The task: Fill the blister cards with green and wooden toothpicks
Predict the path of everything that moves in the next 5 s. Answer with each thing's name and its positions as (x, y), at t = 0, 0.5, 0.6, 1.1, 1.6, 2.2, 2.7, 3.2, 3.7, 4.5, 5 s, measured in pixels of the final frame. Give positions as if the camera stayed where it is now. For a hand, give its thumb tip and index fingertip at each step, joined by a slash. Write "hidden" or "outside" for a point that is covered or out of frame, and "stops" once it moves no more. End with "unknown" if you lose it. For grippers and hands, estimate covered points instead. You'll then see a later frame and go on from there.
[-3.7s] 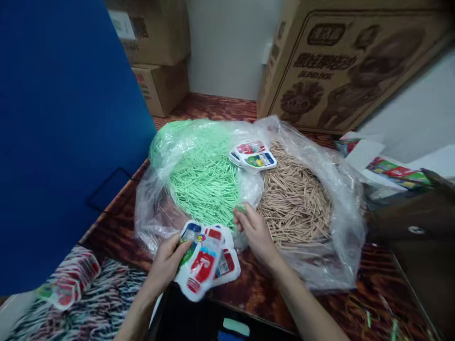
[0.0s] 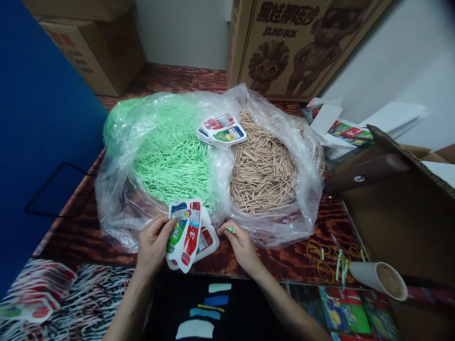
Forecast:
green and red soda-print blister card: (184, 234) (192, 232) (190, 231) (181, 230) (205, 248) (213, 248) (214, 241) (219, 244) (230, 256) (247, 249) (243, 242)
bunch of green toothpicks: (230, 230) (231, 231) (231, 231) (230, 231) (244, 219) (221, 203) (214, 217) hidden hidden hidden hidden
left hand: (175, 221)/(176, 224) (180, 219)/(179, 217) (178, 220)/(177, 218) (178, 213)/(177, 219) (193, 229)/(194, 233) (205, 228)/(207, 231) (203, 220)/(205, 219) (209, 221)/(208, 219) (225, 235)/(224, 249) (228, 232)/(229, 218) (233, 229)/(231, 236)
right hand: (225, 229)/(220, 235) (224, 230)/(220, 236) (224, 230)/(220, 236) (224, 230)/(219, 236) (235, 216)/(232, 219) (213, 202)/(207, 208) (218, 225)/(209, 216) (223, 229)/(218, 225) (229, 241)/(221, 246) (254, 230)/(255, 237) (251, 238)/(248, 237)

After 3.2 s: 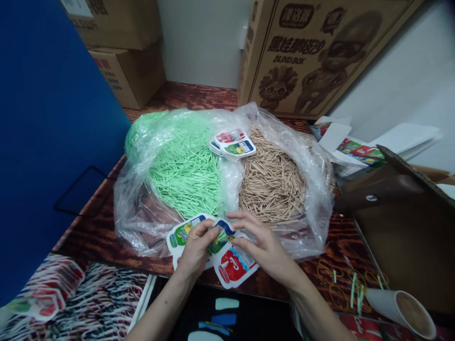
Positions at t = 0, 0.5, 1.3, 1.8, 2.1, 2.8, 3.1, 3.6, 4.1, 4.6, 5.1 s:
green and red soda-print blister card: (228, 253) (239, 266) (254, 262) (252, 253) (243, 255) (243, 246) (239, 247) (230, 244) (226, 244) (227, 245) (224, 240)
bunch of wooden toothpicks: hidden hidden hidden hidden hidden hidden hidden hidden hidden (274, 187) (280, 195)
left hand: (218, 229)/(217, 228) (234, 245)/(233, 259) (235, 243)/(237, 228) (242, 239)/(240, 246) (245, 259)/(249, 236) (248, 247)/(245, 236) (243, 244)/(237, 248) (234, 240)/(230, 240) (230, 240)/(227, 239) (233, 242)/(229, 238) (232, 238)/(228, 233)
right hand: (233, 238)/(229, 233) (239, 250)/(230, 255) (262, 243)/(262, 250) (259, 250)/(257, 249) (252, 241)/(254, 254) (247, 235)/(258, 249) (248, 234)/(254, 248) (247, 207)/(248, 206) (252, 203)/(250, 205) (271, 187)/(270, 188) (283, 186)/(283, 189)

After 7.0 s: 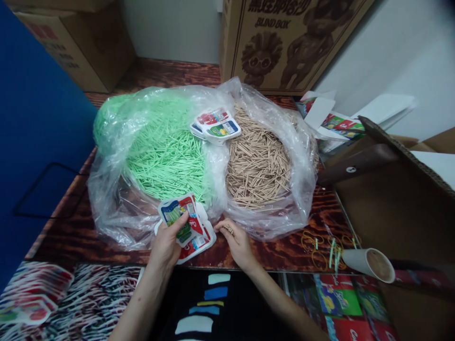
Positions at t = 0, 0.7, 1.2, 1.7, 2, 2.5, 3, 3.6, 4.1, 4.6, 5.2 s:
green and red soda-print blister card: (183, 221) (187, 221) (188, 220) (194, 221) (203, 220) (212, 227) (213, 230) (211, 222) (210, 218) (106, 198) hidden
bunch of wooden toothpicks: (229, 229) (232, 223) (233, 224) (234, 222) (245, 205) (230, 197) (232, 204) (220, 211) hidden hidden hidden
left hand: (190, 213)/(187, 206) (193, 218)/(190, 211) (196, 217)/(192, 213) (200, 218)/(197, 213) (206, 217)/(204, 213) (214, 225)/(212, 223) (215, 227)/(213, 226) (211, 219)/(210, 216) (212, 217)/(212, 216) (109, 193)/(105, 190) unknown
right hand: (222, 227)/(216, 232) (223, 221)/(217, 226) (223, 221)/(217, 227) (225, 220)/(219, 225) (237, 202)/(233, 203) (227, 188)/(227, 190) (235, 194)/(234, 200) (228, 211)/(221, 202) (225, 215)/(216, 218) (200, 199)/(195, 203) (168, 173)/(169, 174)

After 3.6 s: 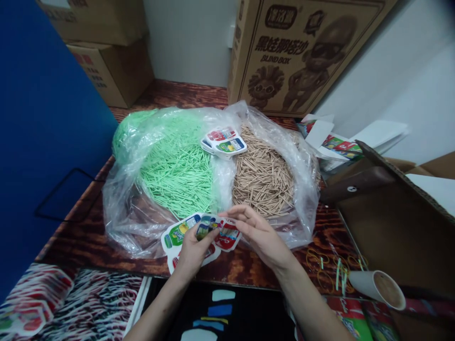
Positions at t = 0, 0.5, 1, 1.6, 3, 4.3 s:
green and red soda-print blister card: (218, 232) (217, 228) (121, 204) hidden (128, 195) (128, 195)
bunch of green toothpicks: hidden hidden hidden hidden (205, 153) (247, 230)
left hand: (219, 230)/(217, 227) (219, 227)/(219, 227) (125, 199)/(120, 196) unknown
right hand: (238, 221)/(230, 213) (233, 226)/(225, 228) (210, 209)/(204, 213) (179, 183)/(179, 184) (197, 149)/(202, 151) (238, 226)/(238, 227)

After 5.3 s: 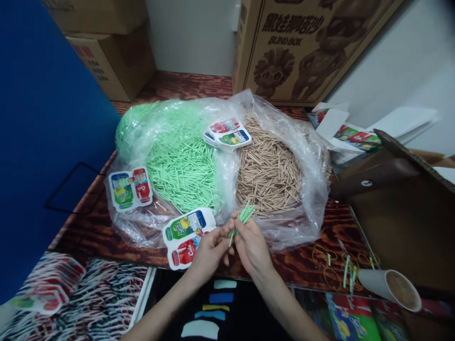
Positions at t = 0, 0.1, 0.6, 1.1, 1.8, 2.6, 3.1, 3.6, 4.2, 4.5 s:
green and red soda-print blister card: (188, 237) (188, 237) (197, 236) (192, 234) (184, 224) (219, 247) (220, 240) (226, 227) (234, 216) (239, 228)
bunch of green toothpicks: (242, 219) (245, 220) (233, 236) (235, 232) (233, 224) (238, 194) (218, 207) hidden hidden hidden
left hand: (231, 238)/(231, 240) (222, 237)/(223, 232) (191, 225)/(189, 214) (189, 217)/(184, 216) (174, 210)/(177, 208) (210, 223)/(212, 228) (209, 218)/(215, 218) (214, 217)/(217, 215) (216, 206)/(218, 209) (237, 236)/(236, 233)
right hand: (236, 218)/(235, 216) (238, 220)/(237, 221) (227, 235)/(221, 237) (228, 230)/(223, 234) (227, 224)/(222, 228) (237, 189)/(237, 190) (221, 209)/(216, 202) (226, 218)/(217, 208) (240, 212)/(228, 197) (240, 216)/(242, 225)

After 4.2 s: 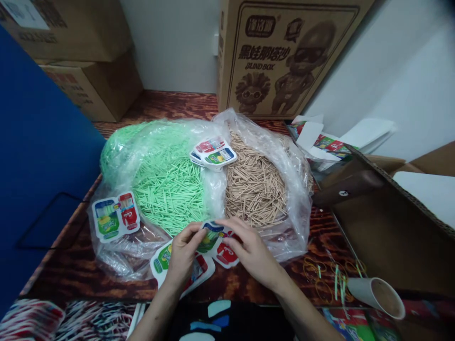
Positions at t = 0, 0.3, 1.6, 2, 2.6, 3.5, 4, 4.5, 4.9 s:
green and red soda-print blister card: (219, 243) (225, 255) (220, 244) (217, 244) (208, 243) (196, 237) (187, 242) (184, 250) (182, 249)
bunch of wooden toothpicks: hidden hidden hidden hidden (264, 191) (239, 233) (231, 260) stops
left hand: (203, 231)/(206, 233) (225, 262)/(225, 257) (223, 241)/(222, 246) (219, 242)/(218, 247) (212, 241)/(211, 242) (202, 236)/(199, 233) (193, 240)/(189, 235) (190, 245)/(187, 239) (187, 245)/(185, 236)
right hand: (226, 237)/(214, 223) (227, 240)/(229, 249) (261, 206)/(254, 200) (261, 206)/(255, 204) (259, 189)/(258, 195) (234, 230)/(233, 234) (224, 256)/(220, 262) (223, 259)/(217, 262) (220, 256)/(215, 261)

